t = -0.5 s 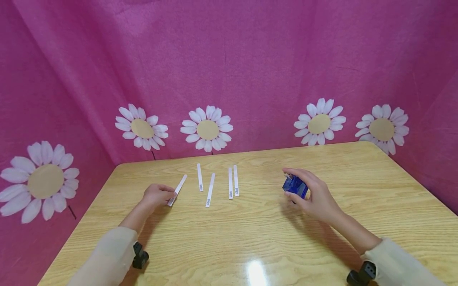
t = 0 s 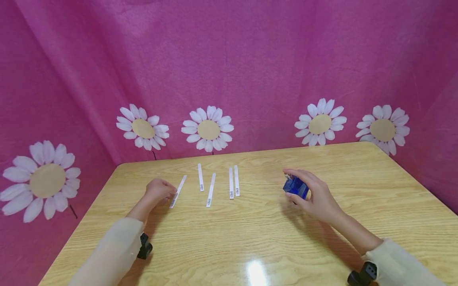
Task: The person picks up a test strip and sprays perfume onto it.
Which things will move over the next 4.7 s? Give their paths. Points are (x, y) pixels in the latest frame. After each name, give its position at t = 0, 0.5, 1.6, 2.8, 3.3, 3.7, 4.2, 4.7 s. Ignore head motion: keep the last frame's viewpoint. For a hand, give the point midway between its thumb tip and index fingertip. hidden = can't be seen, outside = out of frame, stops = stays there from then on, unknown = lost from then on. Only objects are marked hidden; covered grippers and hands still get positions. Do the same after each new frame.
blue perfume bottle: (296, 187) (295, 187) (298, 190) (299, 192) (295, 191) (293, 190) (290, 187) (284, 186)
white paper test strip: (200, 177) (200, 177) (201, 177) (204, 180) (202, 180) (201, 178) (208, 181) (215, 184)
left hand: (181, 189) (198, 184) (202, 184) (201, 184) (199, 186) (200, 186) (207, 190) (213, 194)
right hand: (286, 181) (286, 182) (289, 185) (289, 186) (286, 186) (283, 185) (281, 183) (275, 181)

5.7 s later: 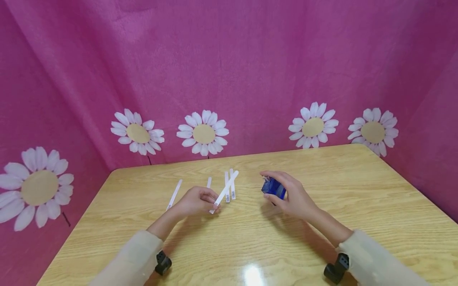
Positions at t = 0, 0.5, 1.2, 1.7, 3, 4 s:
white paper test strip: (225, 191) (226, 192) (227, 192) (218, 190) (197, 190) (194, 182)
left hand: (222, 202) (223, 203) (224, 202) (216, 199) (200, 197) (204, 196)

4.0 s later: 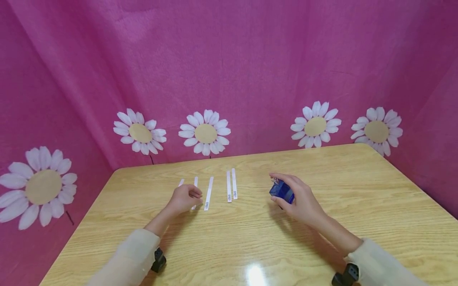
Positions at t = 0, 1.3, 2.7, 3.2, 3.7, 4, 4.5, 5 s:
white paper test strip: (209, 193) (214, 190) (216, 192) (216, 194) (212, 191) (214, 189) (218, 189) (219, 189)
left hand: (206, 196) (211, 200) (214, 200) (215, 199) (213, 196) (215, 195) (220, 195) (221, 194)

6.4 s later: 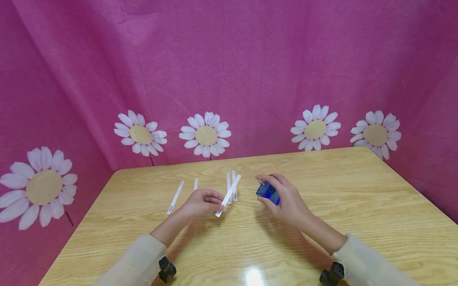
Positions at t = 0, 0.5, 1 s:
white paper test strip: (228, 195) (228, 195) (217, 187)
left hand: (227, 201) (227, 201) (218, 192)

